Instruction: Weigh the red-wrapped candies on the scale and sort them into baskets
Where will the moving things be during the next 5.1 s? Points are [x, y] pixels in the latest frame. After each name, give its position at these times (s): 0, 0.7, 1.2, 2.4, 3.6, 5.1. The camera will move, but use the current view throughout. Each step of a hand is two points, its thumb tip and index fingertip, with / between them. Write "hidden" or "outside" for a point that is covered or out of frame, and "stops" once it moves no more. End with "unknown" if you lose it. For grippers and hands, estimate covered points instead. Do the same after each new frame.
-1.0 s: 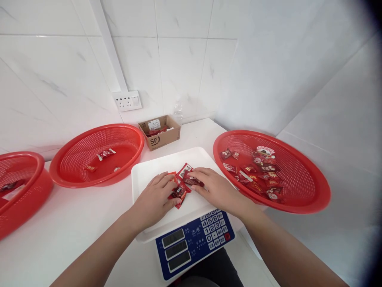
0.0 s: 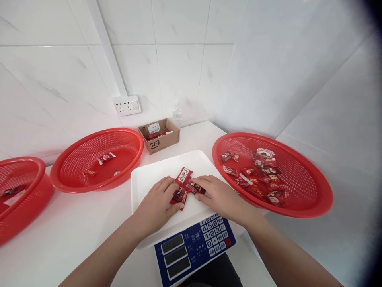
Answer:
small red and black candy: [180, 196] [182, 199] [168, 199] stops
dark red candy with white lettering: [196, 187] [194, 194] [183, 196] stops
large red packet with barcode: hidden hidden hidden [254, 168] [189, 174] [189, 174]
left hand: [182, 203]/[180, 191] [180, 202]/[181, 185] [195, 209]/[196, 185] [152, 215]/[156, 194] [129, 215]/[128, 202] [123, 240]/[120, 238]
right hand: [197, 193]/[188, 181] [193, 183]/[182, 174] [222, 174]/[210, 165] [265, 167]/[258, 156] [232, 188]/[224, 173] [253, 208]/[241, 190]

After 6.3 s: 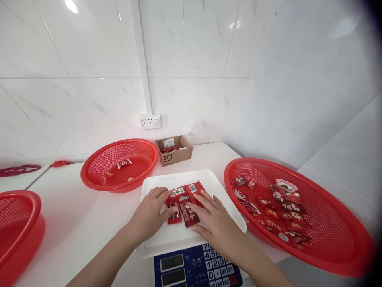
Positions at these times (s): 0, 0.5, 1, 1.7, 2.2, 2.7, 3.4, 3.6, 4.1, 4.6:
small orange-red candy: [166, 197] [166, 199] [167, 201] hidden hidden hidden hidden hidden [167, 205] [169, 205]
dark red candy with white lettering: [189, 213] [189, 213] [190, 211] [190, 209] [191, 213] [193, 200] [192, 210] stops
left hand: [174, 206]/[175, 193] [177, 214]/[177, 199] [173, 211]/[171, 191] [178, 217]/[181, 196] [178, 217]/[180, 201] [178, 218]/[182, 203] [179, 218]/[180, 210] [178, 218]/[181, 207] [174, 214]/[174, 203] [174, 214]/[177, 204]
right hand: [194, 225]/[187, 205] [194, 223]/[187, 204] [196, 219]/[187, 201] [188, 223]/[190, 204] [189, 215]/[190, 208] [196, 204]/[189, 199] [208, 200]/[196, 189] [210, 200]/[196, 192] [199, 204]/[195, 191] unknown

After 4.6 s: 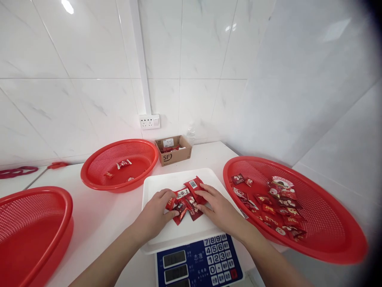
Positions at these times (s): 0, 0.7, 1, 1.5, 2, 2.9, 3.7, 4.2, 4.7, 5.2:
small orange-red candy: [171, 203] [170, 192] [171, 184] [170, 184] [179, 188] hidden [178, 186] [179, 187] [180, 185] [180, 188]
left hand: [176, 211]/[179, 201] [164, 198]/[172, 189] [165, 189]/[170, 181] [167, 184]/[172, 183] [173, 183]/[179, 184] [197, 205]/[188, 180] [173, 188]/[182, 180] [175, 188]/[181, 185] [173, 183]/[177, 186] [175, 187]/[178, 187]

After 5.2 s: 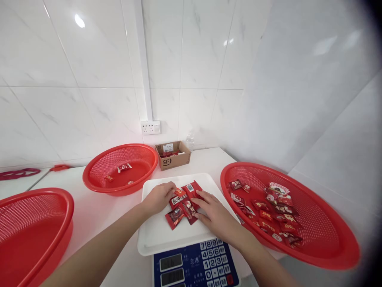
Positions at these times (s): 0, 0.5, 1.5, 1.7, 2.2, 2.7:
left hand: [174, 190]/[177, 191] [193, 216]/[185, 186] [188, 210]/[185, 185] [164, 209]/[161, 184] [150, 222]/[148, 203] [150, 238]/[154, 221]

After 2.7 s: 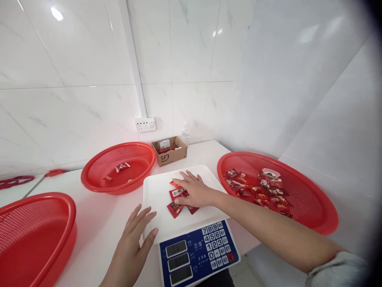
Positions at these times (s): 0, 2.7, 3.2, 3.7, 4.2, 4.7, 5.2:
red candy with white label: [177, 193] [177, 193] [177, 193] [177, 193] [177, 193] [177, 196] [139, 168]
small red and black candy: [175, 208] [175, 208] [175, 208] [175, 208] [175, 208] [178, 202] [139, 170]
dark red candy with white lettering: [192, 208] [192, 208] [192, 208] [192, 208] [192, 208] [191, 201] [188, 201]
red plastic basket: [119, 167] hidden [16, 194] stops
red plastic basket: [31, 239] [31, 239] [76, 226] [107, 178] [117, 173] stops

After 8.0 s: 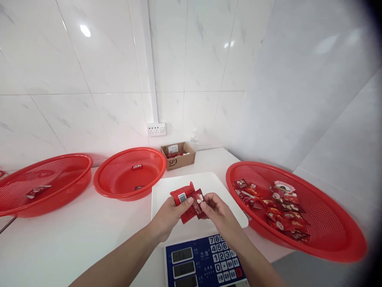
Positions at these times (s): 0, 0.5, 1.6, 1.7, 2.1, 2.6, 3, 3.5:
dark red candy with white lettering: [200, 203] [204, 198] [200, 227] [201, 227] [199, 217] [211, 205] [196, 205] [152, 174]
large red packet with barcode: [185, 203] [186, 204] [188, 213] [189, 212] [187, 209] [198, 200] [187, 205] [154, 180]
left hand: [194, 197]/[198, 197] [190, 197]/[196, 195] [204, 223]/[203, 221] [205, 221]/[203, 220] [199, 208]/[204, 209] [181, 195]/[178, 184] [199, 209]/[196, 197] [159, 174]/[156, 171]
right hand: [202, 200]/[202, 204] [207, 196]/[208, 199] [200, 202]/[200, 207] [201, 200]/[201, 205] [198, 203]/[191, 198] [213, 191]/[206, 191] [198, 194]/[194, 193] [217, 199]/[211, 193]

